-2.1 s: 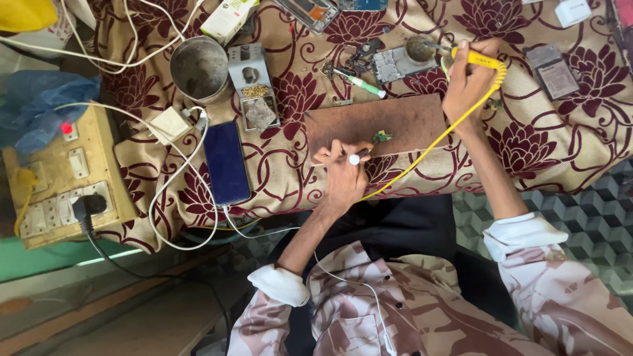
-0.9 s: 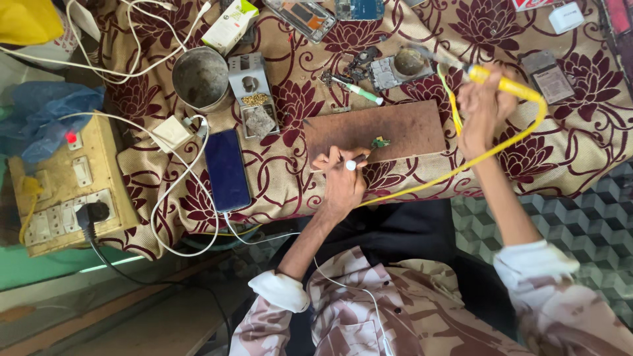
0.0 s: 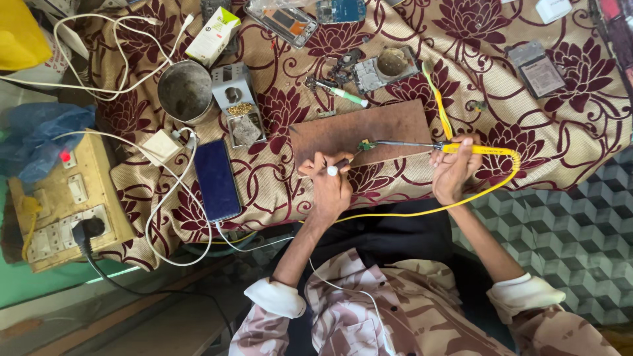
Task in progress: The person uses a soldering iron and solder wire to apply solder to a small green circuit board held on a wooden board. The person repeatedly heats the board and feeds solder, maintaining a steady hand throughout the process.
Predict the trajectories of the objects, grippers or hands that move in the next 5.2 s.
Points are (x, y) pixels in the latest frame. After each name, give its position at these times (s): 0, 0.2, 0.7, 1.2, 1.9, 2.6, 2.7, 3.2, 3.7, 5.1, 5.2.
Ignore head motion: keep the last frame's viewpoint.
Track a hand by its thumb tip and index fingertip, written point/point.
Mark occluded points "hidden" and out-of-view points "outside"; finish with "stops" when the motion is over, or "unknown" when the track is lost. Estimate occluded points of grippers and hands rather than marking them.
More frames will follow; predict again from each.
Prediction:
left hand: (342, 173)/(348, 162) (342, 174)/(347, 165) (342, 178)/(348, 165) (342, 179)/(348, 162) (342, 174)/(350, 162) (340, 174)/(348, 162) (340, 174)/(346, 164) (341, 177)/(348, 162) (339, 176)/(348, 166) (340, 162)/(348, 153) (341, 159)/(349, 152)
right hand: (471, 142)/(455, 144) (470, 143)/(455, 146) (471, 146)/(458, 150) (470, 147)/(456, 151) (468, 143)/(454, 148) (465, 141)/(454, 148) (464, 141)/(455, 149) (467, 146)/(458, 153) (466, 146)/(454, 153) (456, 137)/(445, 140) (457, 136)/(444, 139)

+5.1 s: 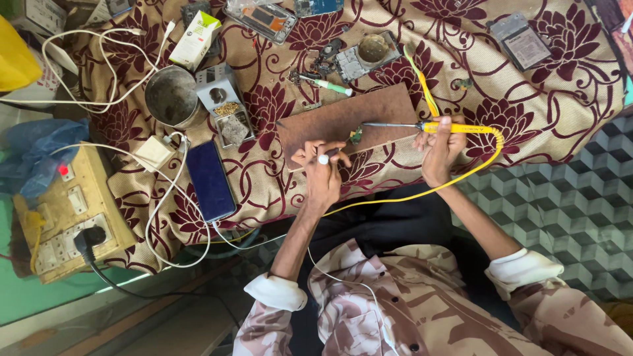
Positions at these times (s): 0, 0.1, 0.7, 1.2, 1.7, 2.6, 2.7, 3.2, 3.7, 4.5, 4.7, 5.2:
yellow soldering iron: (429, 127) (429, 126) (431, 129) (431, 134) (434, 138) (439, 137) (439, 137) (437, 140) (438, 140) (430, 145) (426, 143) (414, 137)
white-capped precision screwdriver: (331, 154) (331, 154) (331, 155) (333, 157) (338, 162) (347, 169) (348, 169) (349, 171) (348, 170) (349, 167) (352, 168) (340, 165)
left hand: (333, 154)/(341, 144) (334, 151)/(342, 144) (336, 154)/(341, 150) (338, 157)/(344, 155) (344, 161)/(349, 151) (342, 174)/(352, 154) (344, 176)/(353, 155) (341, 175)/(352, 156) (341, 176)/(350, 155) (343, 172)/(354, 151) stops
right hand: (448, 119)/(437, 124) (449, 118)/(437, 122) (451, 119)/(439, 125) (451, 124)/(439, 129) (454, 127)/(444, 133) (460, 128)/(447, 136) (462, 128)/(449, 136) (457, 129)/(447, 136) (460, 131)/(449, 135) (444, 138)/(442, 142) (436, 137)/(438, 140) (415, 129)/(426, 137)

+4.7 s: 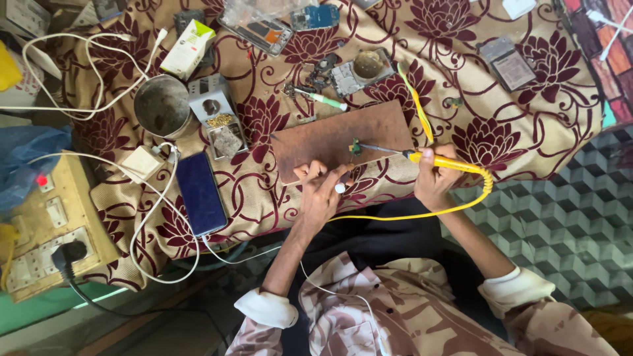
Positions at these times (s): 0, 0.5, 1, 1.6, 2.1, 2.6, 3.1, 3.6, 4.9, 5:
yellow soldering iron: (416, 157) (405, 151) (402, 152) (403, 157) (417, 166) (430, 153) (433, 152) (430, 155) stops
white-capped precision screwdriver: (344, 180) (332, 176) (324, 173) (326, 166) (333, 164) (332, 168) (337, 167) (330, 166) stops
left hand: (335, 184)/(347, 164) (334, 181)/(342, 166) (329, 173)/(333, 168) (328, 162)/(335, 157) (333, 163)/(343, 158) (334, 164)/(345, 157) (337, 169)/(348, 159) (329, 162)/(342, 152) (332, 163)/(341, 153) (332, 162)/(340, 159)
right hand: (426, 151)/(428, 154) (407, 143)/(417, 151) (404, 147)/(414, 155) (401, 151)/(414, 159) (424, 166)/(431, 160) (451, 146)/(440, 145) (457, 145)/(445, 147) (451, 147)/(442, 151) (449, 142)/(439, 147) (451, 140)/(440, 146)

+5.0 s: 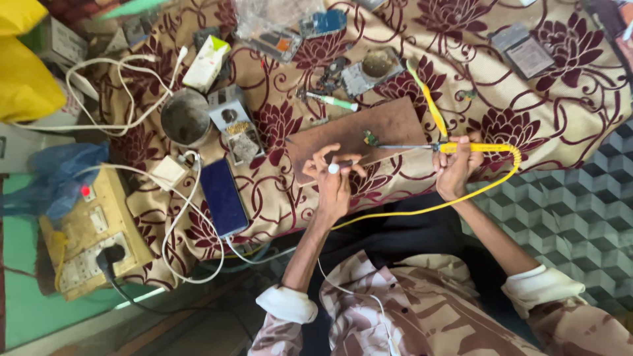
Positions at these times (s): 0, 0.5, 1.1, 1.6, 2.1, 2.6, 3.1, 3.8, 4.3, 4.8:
yellow soldering iron: (445, 147) (445, 145) (443, 144) (443, 141) (443, 137) (444, 136) (440, 139) (435, 130) (420, 115) (416, 123)
white-capped precision screwdriver: (342, 165) (353, 140) (335, 146) (328, 150) (336, 149) (331, 150) (334, 150) (339, 153) (343, 156) (345, 159)
left hand: (347, 162)/(356, 159) (352, 138)/(366, 135) (338, 149)/(356, 161) (330, 153)/(342, 152) (342, 155)/(351, 159) (334, 150)/(343, 148) (340, 155)/(343, 152) (345, 157)/(348, 150) (347, 161)/(351, 151) (348, 164)/(352, 153)
right hand: (469, 134)/(458, 140) (467, 133)/(457, 141) (467, 133)/(453, 139) (467, 131)/(454, 136) (464, 130)/(450, 133) (467, 125)/(453, 131) (460, 127)/(450, 134) (446, 117)/(448, 129) (415, 103)/(428, 116) (406, 119)/(417, 120)

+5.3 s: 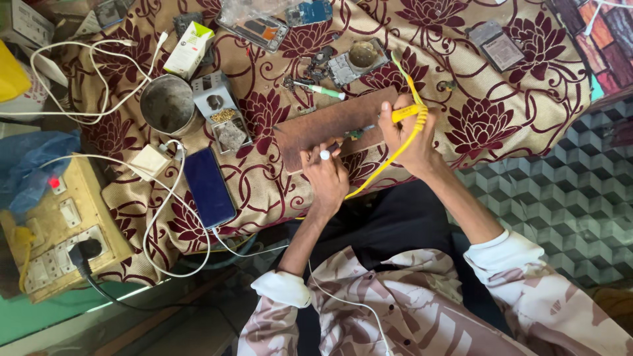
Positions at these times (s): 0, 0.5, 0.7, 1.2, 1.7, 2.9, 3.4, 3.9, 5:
yellow soldering iron: (394, 117) (400, 112) (405, 106) (429, 129) (427, 133) (431, 131) (424, 127) (409, 122) (409, 108)
right hand: (385, 106)/(398, 124) (394, 98)/(405, 117) (405, 91)/(412, 107) (448, 119)/(438, 122) (447, 119)/(439, 124) (447, 115)/(446, 126) (437, 113)/(441, 125) (409, 109)/(421, 128) (407, 99)/(415, 109)

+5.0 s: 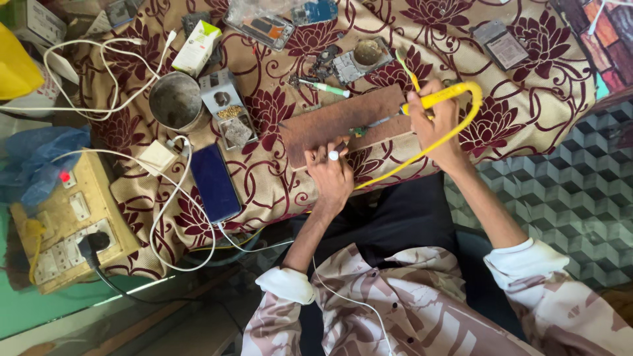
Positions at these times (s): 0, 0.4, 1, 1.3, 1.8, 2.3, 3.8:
yellow soldering iron: (413, 107) (435, 124) (430, 132) (429, 133) (425, 135) (425, 137) (430, 138)
white-capped precision screwdriver: (339, 149) (339, 153) (336, 159) (334, 160) (334, 163) (334, 165) (332, 184)
left hand: (338, 156)/(343, 141) (339, 159)/(343, 145) (335, 162)/(340, 148) (333, 163)/(338, 149) (333, 165)/(337, 150) (333, 167)/(338, 153) (335, 173)/(340, 162)
right hand: (411, 98)/(419, 108) (460, 104)/(449, 112) (452, 117)/(442, 123) (452, 121)/(439, 124) (442, 122)/(434, 128) (443, 126)/(436, 131) (448, 127)/(439, 132)

